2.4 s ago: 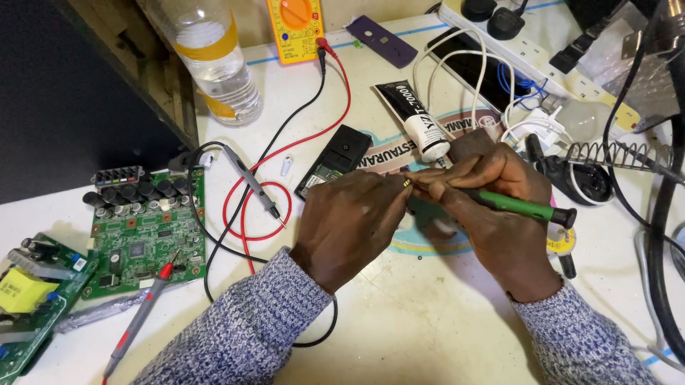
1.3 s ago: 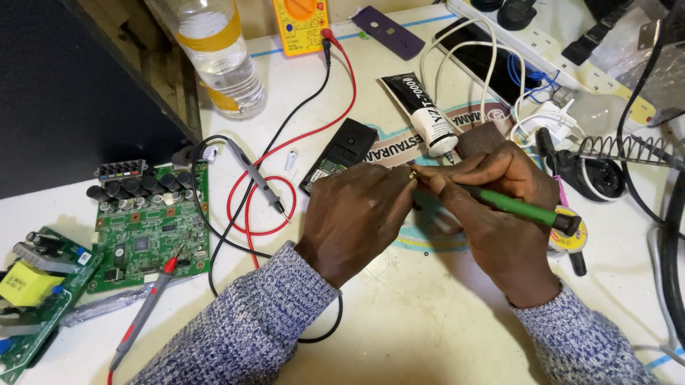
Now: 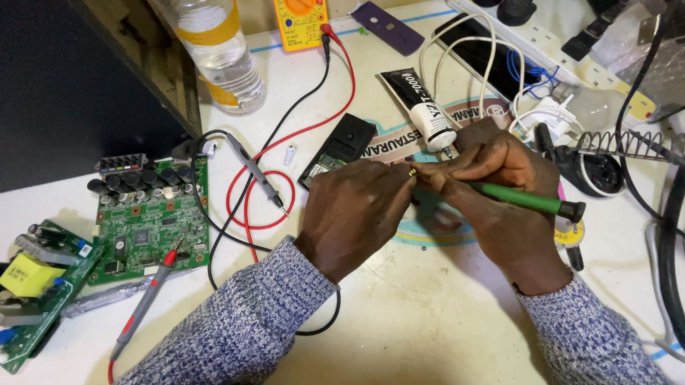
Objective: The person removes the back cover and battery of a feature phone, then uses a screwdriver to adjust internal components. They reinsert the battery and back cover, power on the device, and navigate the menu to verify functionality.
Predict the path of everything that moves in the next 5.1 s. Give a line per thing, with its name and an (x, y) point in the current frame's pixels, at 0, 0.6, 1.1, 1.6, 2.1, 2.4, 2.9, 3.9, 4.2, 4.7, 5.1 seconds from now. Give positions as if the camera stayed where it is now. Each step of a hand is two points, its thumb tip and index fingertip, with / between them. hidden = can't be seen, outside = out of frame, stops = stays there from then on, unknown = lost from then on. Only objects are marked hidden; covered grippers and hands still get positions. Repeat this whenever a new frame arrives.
purple feature phone: (339, 150) (339, 150) (339, 150) (339, 150) (339, 150) (339, 150) (339, 150) (339, 150) (348, 151) (356, 153) (388, 134)
red phone battery: (412, 172) (412, 170) (409, 169) (406, 160) (406, 151) (406, 152) (406, 153) (349, 114) (406, 164) (436, 142) (450, 140)
green screwdriver: (512, 197) (512, 194) (506, 194) (502, 175) (508, 174) (507, 178) (499, 172) (410, 202) (426, 219) stops
left hand: (407, 177)/(399, 190) (410, 176)/(402, 184) (404, 175)/(398, 188) (401, 166)/(398, 175) (403, 160)/(391, 177) (404, 161)/(388, 180) (403, 164)/(395, 176) (342, 92)/(345, 89) (404, 134)/(410, 148) (349, 185)/(337, 157) (399, 189)/(386, 123)
right hand: (435, 176)/(467, 178) (435, 170)/(463, 174) (427, 174)/(425, 174) (423, 157)/(454, 161) (416, 150)/(450, 159) (420, 151)/(458, 161) (419, 151)/(455, 158) (395, 217)/(442, 201) (411, 174)/(416, 164) (443, 156)/(449, 129) (463, 146)/(477, 124)

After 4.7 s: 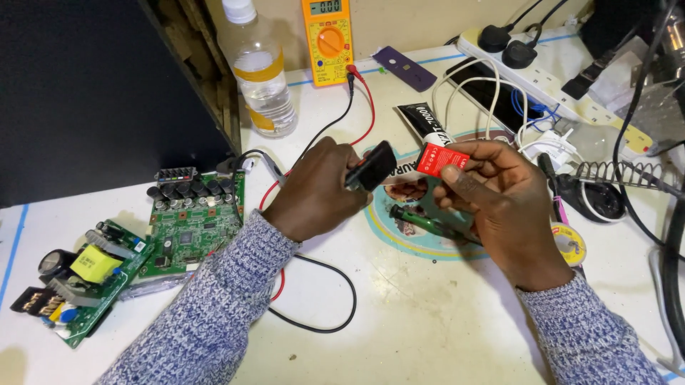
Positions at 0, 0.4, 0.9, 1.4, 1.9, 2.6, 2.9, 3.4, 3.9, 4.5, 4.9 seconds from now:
purple feature phone: (371, 168) (399, 148) (424, 154) (421, 149) (436, 150) (427, 149) (419, 152) (388, 131) (362, 136) stops
red phone battery: (442, 161) (454, 159) (436, 173) (458, 154) (435, 176) (423, 170) (416, 170) (385, 148) hidden hidden hidden
green screwdriver: (428, 224) (428, 224) (428, 224) (428, 224) (428, 224) (428, 224) (428, 224) (428, 224) (428, 224) (428, 224) (408, 221)
left hand: (364, 198)/(354, 173) (408, 198)/(398, 144) (416, 203)/(420, 163) (411, 196)/(414, 155) (417, 201)/(427, 161) (416, 195)/(424, 164) (416, 197)/(422, 165) (363, 140)/(375, 138) (379, 160)/(369, 135) (377, 158)/(364, 137) (378, 156)/(365, 139)
right hand: (448, 173)/(454, 151) (465, 164)/(477, 146) (446, 171)/(455, 151) (467, 178)/(465, 137) (441, 180)/(458, 160) (426, 173)/(436, 147) (425, 174)/(419, 154) (410, 183)/(395, 162) (435, 180)/(427, 171) (449, 179)/(437, 169) (396, 228)/(402, 215)

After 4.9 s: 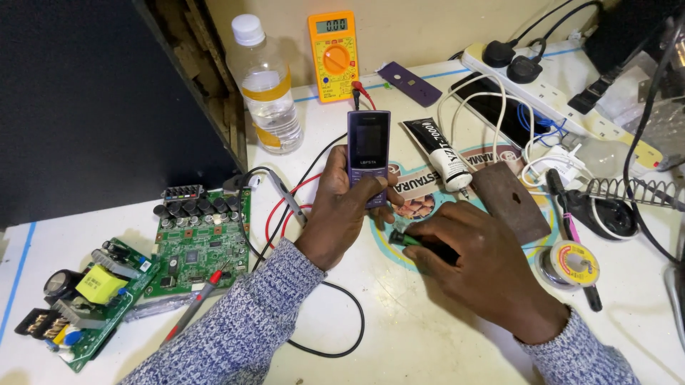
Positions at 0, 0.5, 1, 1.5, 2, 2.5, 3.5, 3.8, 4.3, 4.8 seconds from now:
green screwdriver: (421, 245) (443, 238) (439, 239) (439, 238) (464, 209) (473, 202) (477, 214) (488, 211) (472, 218) (486, 155)
left hand: (388, 175)/(373, 158) (391, 177)/(373, 160) (387, 177)/(373, 157) (388, 177)/(375, 157) (388, 168)/(381, 158) (394, 170)/(386, 157) (393, 170)/(384, 160) (391, 169)/(383, 158) (384, 168)/(380, 150) (377, 159)/(380, 140)
right hand: (407, 249)/(412, 235) (493, 230)/(451, 195) (446, 249)/(463, 249) (449, 251)/(459, 241) (463, 221)/(469, 216) (475, 220)/(455, 198) (489, 222)/(467, 220) (497, 228)/(477, 229) (464, 228)/(437, 233) (455, 136)/(496, 171)

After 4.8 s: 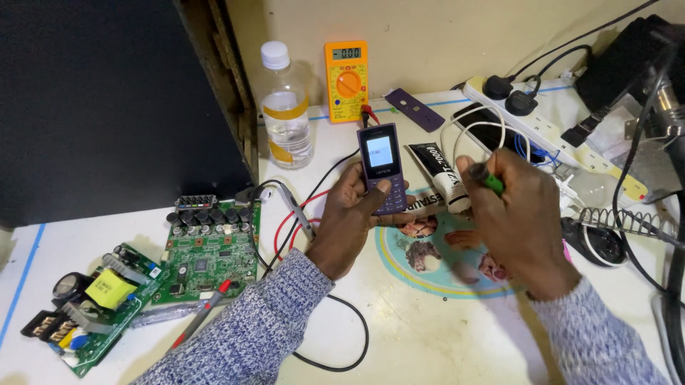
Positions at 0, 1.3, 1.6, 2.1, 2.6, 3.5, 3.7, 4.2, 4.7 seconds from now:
purple feature phone: (382, 169) (375, 163) (377, 163) (387, 166) (397, 167) (399, 164) (402, 170) stops
green screwdriver: (490, 182) (494, 179) (486, 260) (476, 139) (413, 105) (503, 218) (485, 235) (485, 245) (492, 234)
purple phone back cover: (414, 110) (443, 168) (439, 230) (445, 244) stops
small green SIM card: (393, 110) (393, 110) (393, 110) (393, 110) hidden hidden (444, 244) stops
left hand: (389, 181)/(391, 163) (383, 174)/(378, 162) (386, 176)/(381, 162) (381, 173)/(387, 164) (393, 181)/(395, 165) (392, 183)/(401, 161) (402, 188)/(403, 168) (403, 192)/(400, 174) (404, 191)/(400, 174)
right hand: (463, 163)/(500, 198) (453, 192)/(493, 204) (449, 262)/(471, 248) (447, 151)/(468, 169) (416, 111)/(420, 121) (458, 229)/(467, 229) (455, 246)/(465, 257) (452, 237)/(484, 252) (469, 234)/(506, 240)

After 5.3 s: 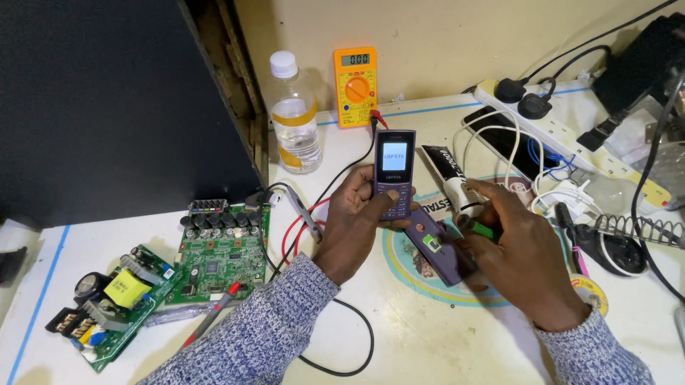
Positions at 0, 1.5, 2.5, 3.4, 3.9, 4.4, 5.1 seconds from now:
green screwdriver: (479, 229) (495, 236) (478, 245) stops
right hand: (476, 243)/(468, 185) (486, 236)/(492, 252) (448, 223)/(488, 259) (448, 225)/(480, 256) (448, 226)/(480, 257) (447, 225)/(481, 257) (452, 223)/(490, 251)

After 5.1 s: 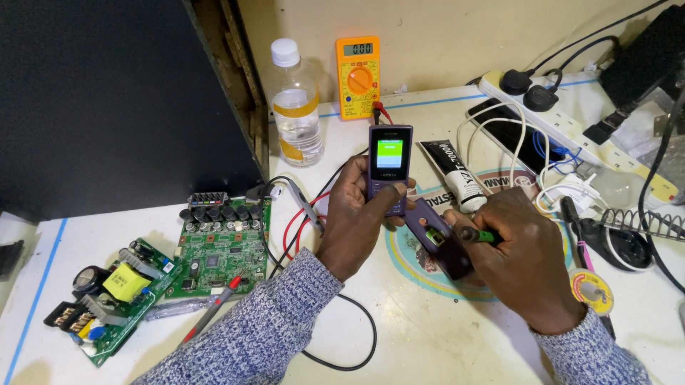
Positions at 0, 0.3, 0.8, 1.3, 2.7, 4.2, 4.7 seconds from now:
purple feature phone: (390, 171) (389, 171) (389, 171) (391, 171) (387, 170) (384, 159) (382, 159)
green screwdriver: (482, 236) (484, 233) (494, 217) (480, 224) (478, 219) (404, 292) (405, 292)
left hand: (400, 186)/(390, 171) (401, 186)/(391, 173) (398, 184)/(391, 171) (391, 186)/(393, 171) (399, 190)/(390, 173) (399, 200)/(387, 158) (403, 207)/(384, 163)
right hand: (455, 217)/(494, 246) (462, 222)/(494, 238) (483, 220)/(481, 202) (471, 230)/(464, 210) (470, 228)/(471, 202) (394, 295)/(394, 288) (395, 296)/(395, 289)

